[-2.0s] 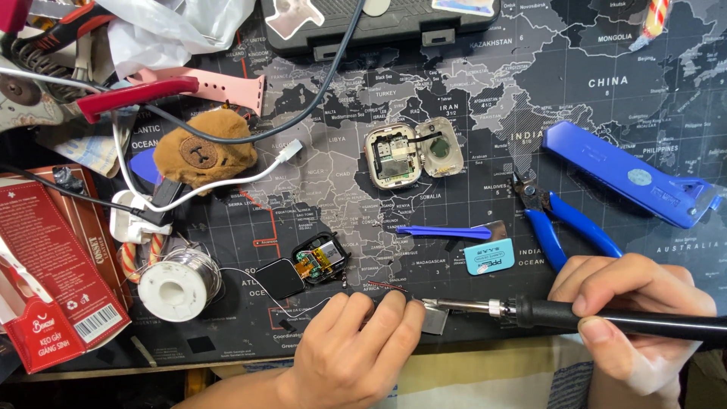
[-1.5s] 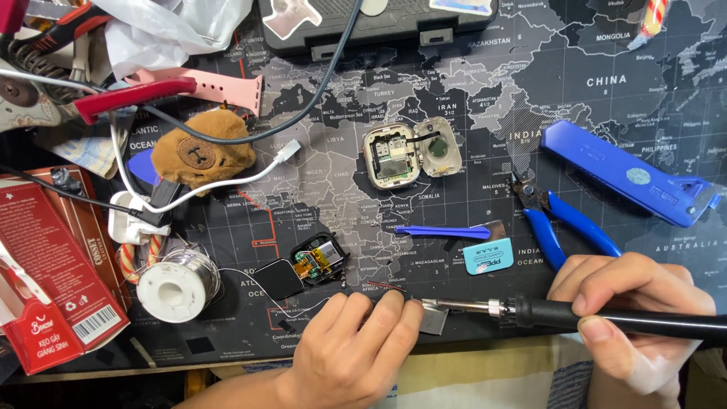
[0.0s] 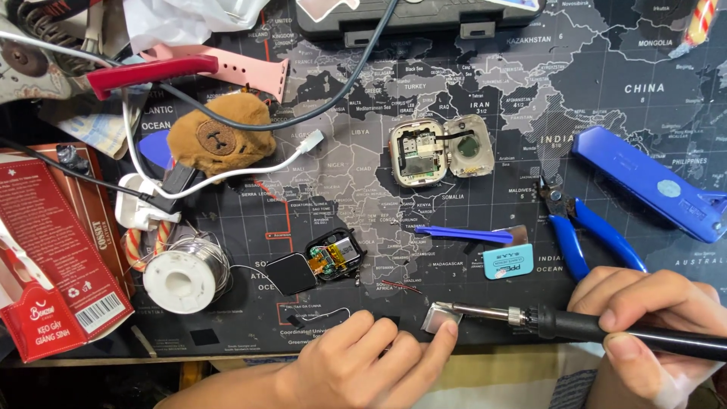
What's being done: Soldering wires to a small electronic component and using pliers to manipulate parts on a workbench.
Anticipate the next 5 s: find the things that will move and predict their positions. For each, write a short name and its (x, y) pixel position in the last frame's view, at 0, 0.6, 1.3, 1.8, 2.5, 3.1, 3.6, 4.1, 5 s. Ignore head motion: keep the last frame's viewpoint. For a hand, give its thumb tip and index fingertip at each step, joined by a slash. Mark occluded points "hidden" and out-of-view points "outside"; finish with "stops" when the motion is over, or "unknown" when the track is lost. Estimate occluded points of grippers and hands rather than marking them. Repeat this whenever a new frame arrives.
black soldering iron: (579, 327) (579, 324) (582, 324) (580, 324) (579, 325) (580, 326) (581, 328) (582, 329) (582, 373)
left hand: (435, 327)/(449, 323) (434, 328)/(444, 322) (430, 328)/(440, 324) (431, 329)/(440, 322) (430, 329)/(441, 322) (430, 328)/(441, 320) (429, 328)/(441, 320) (428, 328)/(441, 321) (420, 343)/(440, 324)
right hand: (613, 334)/(608, 319) (624, 340)/(622, 318) (626, 340)/(624, 318) (620, 338)/(620, 321) (620, 344)/(620, 323) (618, 343)/(616, 326) (625, 345)/(622, 329) (625, 347)/(621, 330) (635, 407)/(609, 371)

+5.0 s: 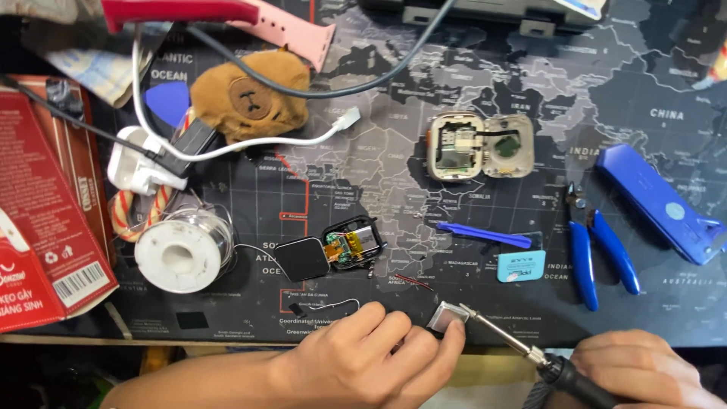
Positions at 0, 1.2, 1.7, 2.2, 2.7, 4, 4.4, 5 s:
black soldering iron: (568, 378) (566, 375) (564, 378) (564, 374) (565, 379) hidden outside outside
small silver battery: (448, 318) (444, 321) (443, 322) (443, 324) (442, 325) (462, 313) stops
left hand: (437, 341)/(456, 324) (439, 338)/(452, 327) (439, 340)/(453, 329) (441, 341)/(454, 330) (438, 343)/(449, 332) (434, 353)/(448, 330) (392, 299)/(399, 258) outside/(362, 324)
right hand: outside/(592, 378) (617, 366)/(621, 329) (623, 368)/(656, 372) (614, 373)/(585, 374) outside/(612, 403) outside outside unknown

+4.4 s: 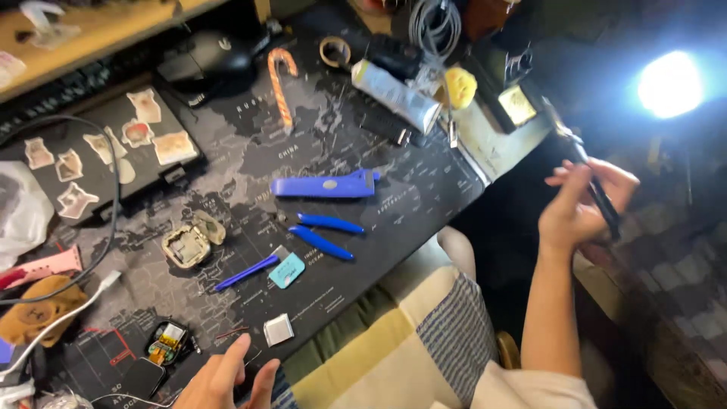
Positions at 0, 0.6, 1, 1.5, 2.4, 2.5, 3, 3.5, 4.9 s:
black soldering iron: (591, 180) (478, 224) (406, 252) (301, 294) (310, 271) (321, 276) (353, 266) (352, 268) (362, 283)
small silver battery: (278, 329) (278, 329) (278, 329) (278, 329) (303, 302) (309, 300) (323, 294) (324, 297) (331, 301)
opened black smartwatch with screen: (161, 352) (161, 352) (161, 352) (161, 352) (161, 352) (161, 352) (167, 346) (149, 340) (150, 353)
left hand: (271, 361)/(244, 331) outside/(188, 391) outside/(183, 385) (216, 341)/(226, 342) outside outside (163, 373)/(174, 364) (158, 362)/(165, 362) (264, 332)/(252, 320)

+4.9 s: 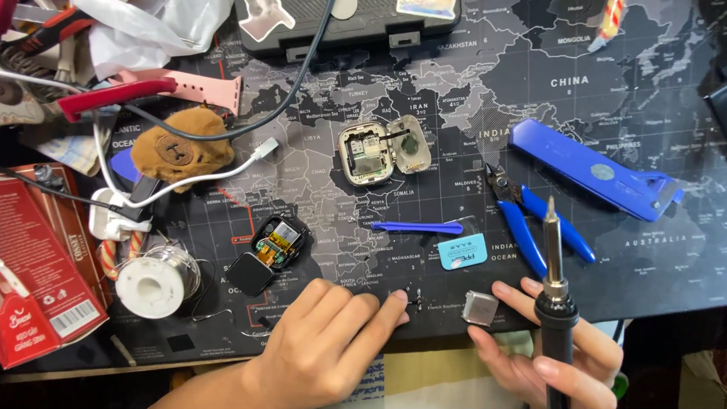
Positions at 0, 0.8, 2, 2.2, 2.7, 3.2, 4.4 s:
black soldering iron: (557, 335) (563, 350) (534, 318) (532, 313) (559, 330) (570, 293) (460, 289)
small silver battery: (479, 308) (484, 324) (476, 314) (475, 312) (494, 316) (491, 328) (382, 373)
left hand: (406, 318)/(400, 296) (403, 314)/(412, 298) (422, 321)/(413, 308) (426, 332)/(418, 317) (420, 335)/(417, 325) (414, 305)/(424, 298) (371, 383)/(383, 377)
right hand: (473, 330)/(550, 355) (537, 345)/(507, 314) (471, 332)/(535, 358) (472, 330)/(532, 357) (508, 334)/(556, 369) (517, 322)/(571, 335) (442, 310)/(446, 322)

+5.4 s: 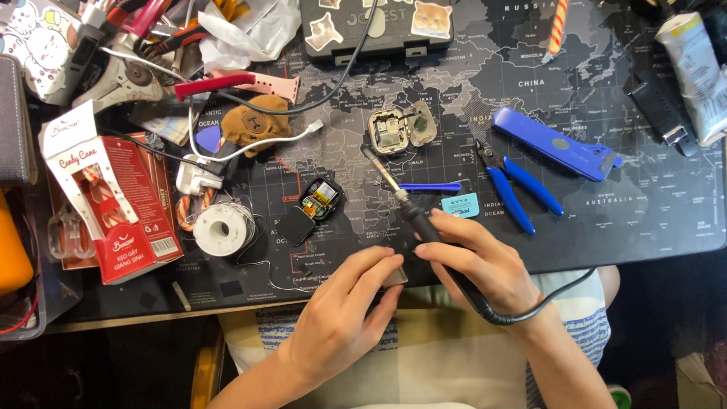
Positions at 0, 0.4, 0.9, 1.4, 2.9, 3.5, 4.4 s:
black soldering iron: (426, 229) (465, 226) (539, 265) (540, 289) (475, 237) outside (510, 292)
small silver battery: (394, 276) (417, 251) (427, 222) (431, 219) (432, 217) (383, 213) (399, 256)
left hand: (393, 282)/(396, 258) (415, 265)/(414, 248) (415, 241)/(421, 227) (409, 236)/(424, 227) (418, 242)/(428, 228) (367, 215)/(379, 204) (396, 263)/(383, 274)
right hand: (436, 256)/(422, 249) (450, 254)/(461, 247) (568, 290)/(574, 274) (527, 308)/(508, 284) (448, 248)/(471, 247) outside (496, 318)/(501, 312)

